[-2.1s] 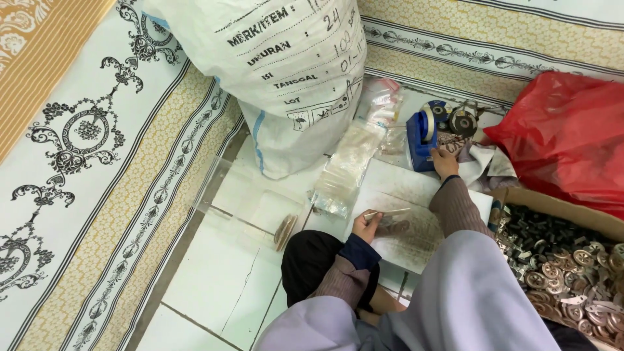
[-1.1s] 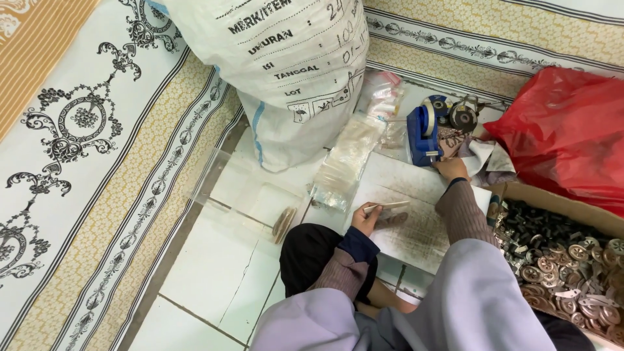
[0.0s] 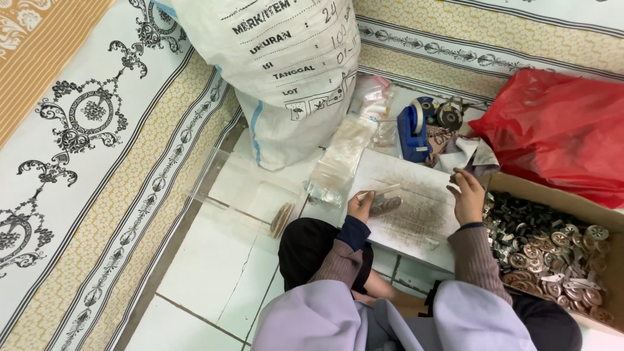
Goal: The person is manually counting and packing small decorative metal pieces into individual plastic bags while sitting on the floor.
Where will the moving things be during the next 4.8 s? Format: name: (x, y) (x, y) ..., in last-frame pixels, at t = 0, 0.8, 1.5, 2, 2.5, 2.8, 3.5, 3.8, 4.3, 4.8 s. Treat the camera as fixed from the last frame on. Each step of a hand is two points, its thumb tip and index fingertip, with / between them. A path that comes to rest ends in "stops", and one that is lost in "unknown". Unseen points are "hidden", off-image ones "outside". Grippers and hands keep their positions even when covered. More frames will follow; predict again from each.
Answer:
small clear plastic bag of metal pieces: (384, 200) (399, 217) (406, 213) (408, 216) (413, 217) (416, 225) (425, 242) (420, 243) (409, 238) (400, 242)
left hand: (373, 191)/(375, 194) (388, 205)/(392, 208) (394, 208)/(399, 210) (401, 208)/(400, 212) (402, 212)/(403, 217) (415, 219)/(409, 220) (430, 245)/(428, 234) (424, 246)/(416, 240) (406, 237)/(404, 234) (402, 245)/(397, 238)
right hand: (458, 175)/(456, 167) (403, 217)/(401, 204) (404, 214)/(404, 205) (410, 220)/(434, 195) (403, 222)/(457, 183) (420, 234)/(424, 226) (428, 242)/(429, 239) (425, 245)/(426, 243) (423, 244)/(420, 236) (411, 247)/(405, 240)

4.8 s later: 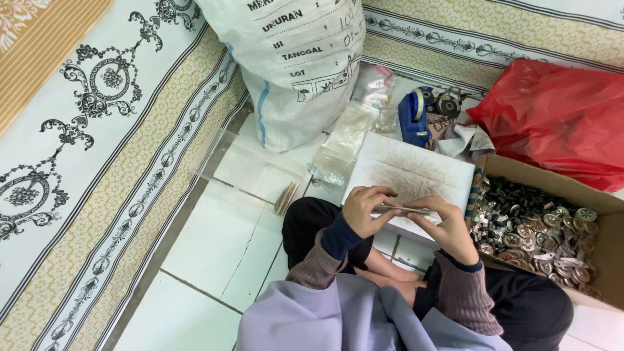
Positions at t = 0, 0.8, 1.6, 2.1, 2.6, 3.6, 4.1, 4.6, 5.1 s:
small clear plastic bag of metal pieces: (402, 210) (332, 193) (279, 185) (290, 195) (293, 193) (296, 190) (297, 192) stops
left hand: (403, 212)/(399, 206) (333, 196)/(328, 193) (276, 195)/(273, 196) (288, 202)/(281, 199) (289, 202)/(290, 208) (290, 197)/(291, 196) (291, 200)/(289, 199) (295, 204)/(292, 201) (294, 205)/(295, 203)
right hand: (412, 215)/(407, 208) (351, 188)/(345, 184) (284, 175)/(281, 173) (300, 191)/(293, 184) (296, 184)/(293, 183) (304, 181)/(297, 167) (307, 185)/(299, 176) (309, 184)/(300, 183) (311, 182)/(301, 179)

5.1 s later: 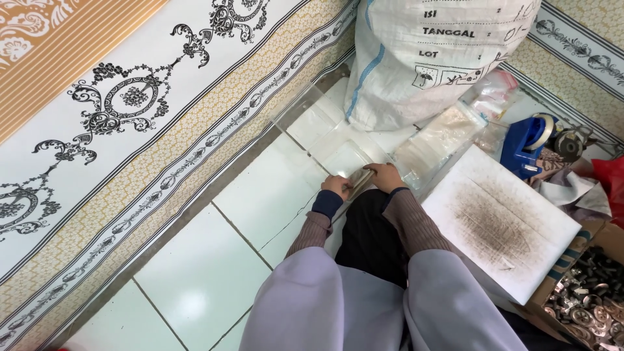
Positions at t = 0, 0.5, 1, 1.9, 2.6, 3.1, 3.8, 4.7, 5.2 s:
left hand: (349, 189)/(350, 187) (354, 186)/(349, 184) (357, 180)/(352, 176) (542, 257)/(543, 246) (581, 325)/(589, 305) (570, 329)/(578, 305) (576, 309)/(581, 297) (593, 312)/(585, 302) (587, 308)/(596, 301)
right hand: (376, 173)/(365, 166) (373, 173)/(365, 167) (376, 167)/(370, 161) (564, 272)/(564, 264) (594, 331)/outside (572, 321)/(601, 330) (577, 320)/(611, 321) (607, 334)/(617, 337) (604, 324)/(613, 318)

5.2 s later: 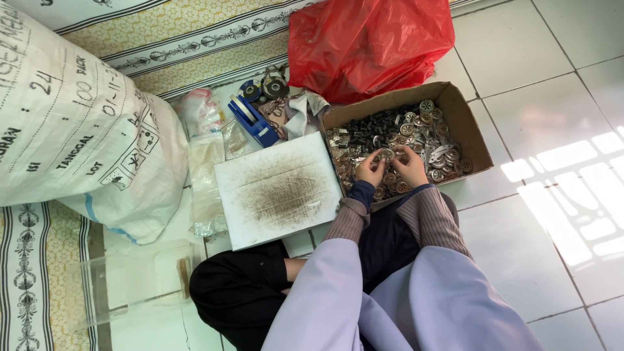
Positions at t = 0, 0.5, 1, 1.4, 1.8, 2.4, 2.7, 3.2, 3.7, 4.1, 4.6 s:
round silver decorative metal piece: (386, 156) (332, 195) (282, 205) (283, 201) stops
round silver decorative metal piece: hidden hidden hidden hidden hidden hidden (380, 161) (360, 167) (299, 205) stops
left hand: (382, 159)/(381, 149) (328, 202)/(323, 187) (284, 207)/(276, 201) (291, 203)/(287, 192) (360, 165)/(349, 150) (378, 172)/(378, 156) (378, 165)/(376, 154) (360, 172)/(353, 165) (293, 212)/(287, 207) (293, 211)/(282, 206) (369, 171)/(363, 159)
right hand: (393, 159)/(393, 150) (337, 198)/(335, 188) (289, 211)/(283, 202) (295, 207)/(290, 194) (372, 151)/(370, 144) (389, 160)/(389, 154) (385, 161)/(384, 156) (364, 172)/(366, 166) (297, 213)/(299, 206) (295, 211)/(298, 197) (370, 161)/(368, 153)

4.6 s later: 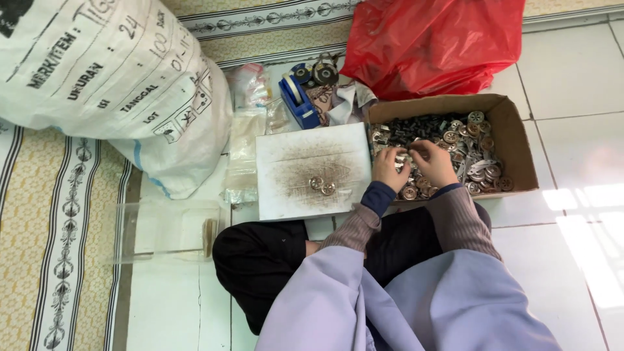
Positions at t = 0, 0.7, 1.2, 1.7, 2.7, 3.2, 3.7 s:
round silver decorative metal piece: hidden hidden (422, 154) (413, 158) (340, 191) (335, 186) (335, 186)
left hand: (409, 163)/(404, 151) (422, 172)/(420, 163) (421, 154)/(419, 147) (415, 160)/(409, 162) (339, 194)/(328, 190) (416, 158)/(415, 149) (404, 161)/(408, 154)
right hand: (412, 153)/(411, 145) (438, 165)/(449, 153) (430, 151)/(431, 152) (422, 159)/(426, 150) (343, 195)/(339, 182) (428, 155)/(433, 152) (416, 164)/(420, 153)

